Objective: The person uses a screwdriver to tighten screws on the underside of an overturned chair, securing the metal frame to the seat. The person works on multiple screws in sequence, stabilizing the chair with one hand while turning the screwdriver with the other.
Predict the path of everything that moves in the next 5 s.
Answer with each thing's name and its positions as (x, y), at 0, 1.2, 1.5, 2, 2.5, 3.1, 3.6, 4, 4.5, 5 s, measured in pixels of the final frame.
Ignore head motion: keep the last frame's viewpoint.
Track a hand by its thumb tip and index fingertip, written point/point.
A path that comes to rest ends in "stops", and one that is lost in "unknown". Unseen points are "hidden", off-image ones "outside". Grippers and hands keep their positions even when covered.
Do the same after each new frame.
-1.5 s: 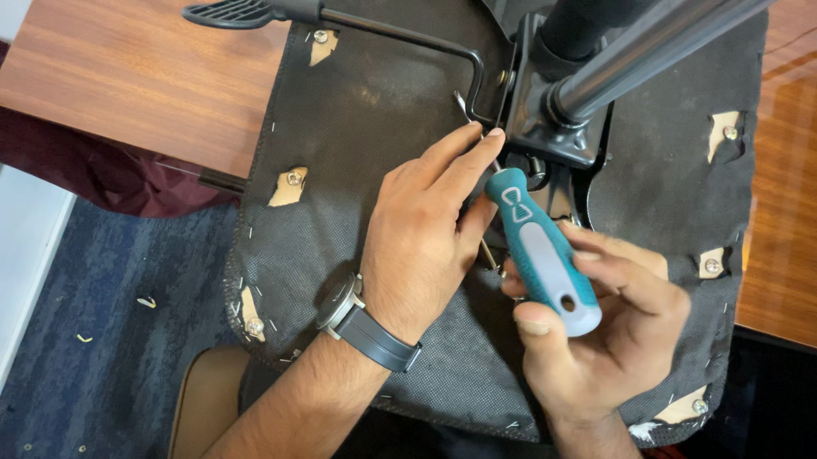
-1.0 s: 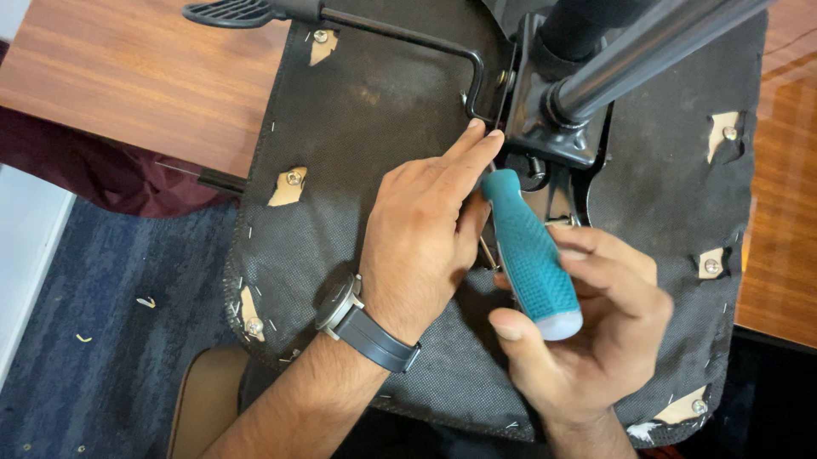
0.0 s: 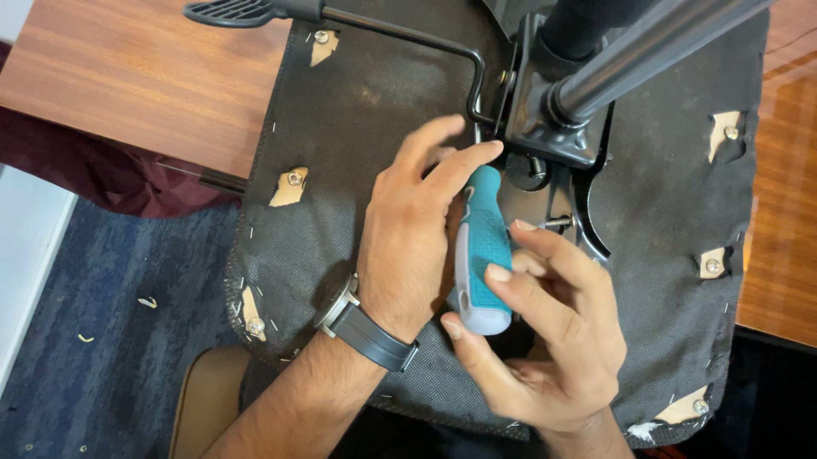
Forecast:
teal and gray screwdriver: (483, 229) (531, 232) (528, 234) (525, 233) (516, 233) (510, 233) (517, 233) (515, 232) (507, 231) (504, 232)
left hand: (471, 202)/(491, 147) (493, 188)/(499, 146) (492, 190)/(503, 146) (486, 203)/(500, 146) (477, 200)/(500, 149) (473, 203)/(499, 146) (478, 201)/(502, 147) (480, 198)/(502, 147) (475, 201)/(500, 146) (471, 201)/(499, 147)
right hand: (448, 313)/(500, 266) (500, 287)/(573, 245) (499, 286)/(586, 248) (500, 293)/(572, 245) (488, 292)/(578, 252) (488, 304)/(559, 248) (483, 304)/(576, 249) (478, 298)/(566, 242) (470, 294)/(541, 251) (477, 300)/(534, 257)

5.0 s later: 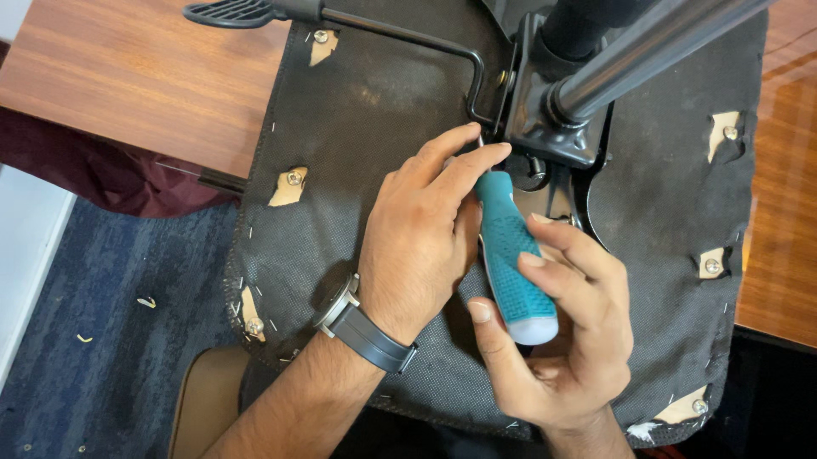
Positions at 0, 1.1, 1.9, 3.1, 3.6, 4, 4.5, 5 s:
left hand: (471, 200)/(499, 147) (473, 202)/(496, 144) (474, 199)/(495, 144) (467, 193)/(485, 138) (469, 191)/(485, 139) stops
right hand: (477, 299)/(534, 256) (464, 289)/(524, 246) (463, 288)/(522, 249) (446, 323)/(536, 251) (449, 315)/(537, 250) (449, 311)/(538, 248) (451, 308)/(517, 261) (449, 310)/(526, 261)

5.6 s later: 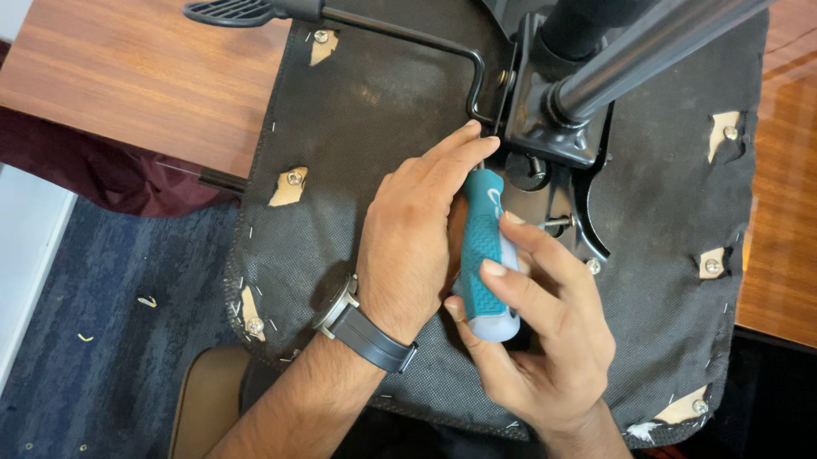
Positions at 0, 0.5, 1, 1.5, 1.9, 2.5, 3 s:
teal and gray screwdriver: (485, 229) (494, 220) (489, 219) (488, 215) (491, 209) stops
left hand: (472, 201)/(488, 143) (486, 208)/(492, 140) (502, 198)/(493, 142) (472, 205)/(496, 133) (475, 195)/(498, 131) (465, 197)/(483, 141) (474, 205)/(481, 133)
right hand: (452, 304)/(501, 268) (459, 299)/(494, 259) (445, 294)/(508, 248) (449, 296)/(535, 261) (483, 266)/(526, 226) (477, 256)/(531, 214) (480, 268)/(539, 240)

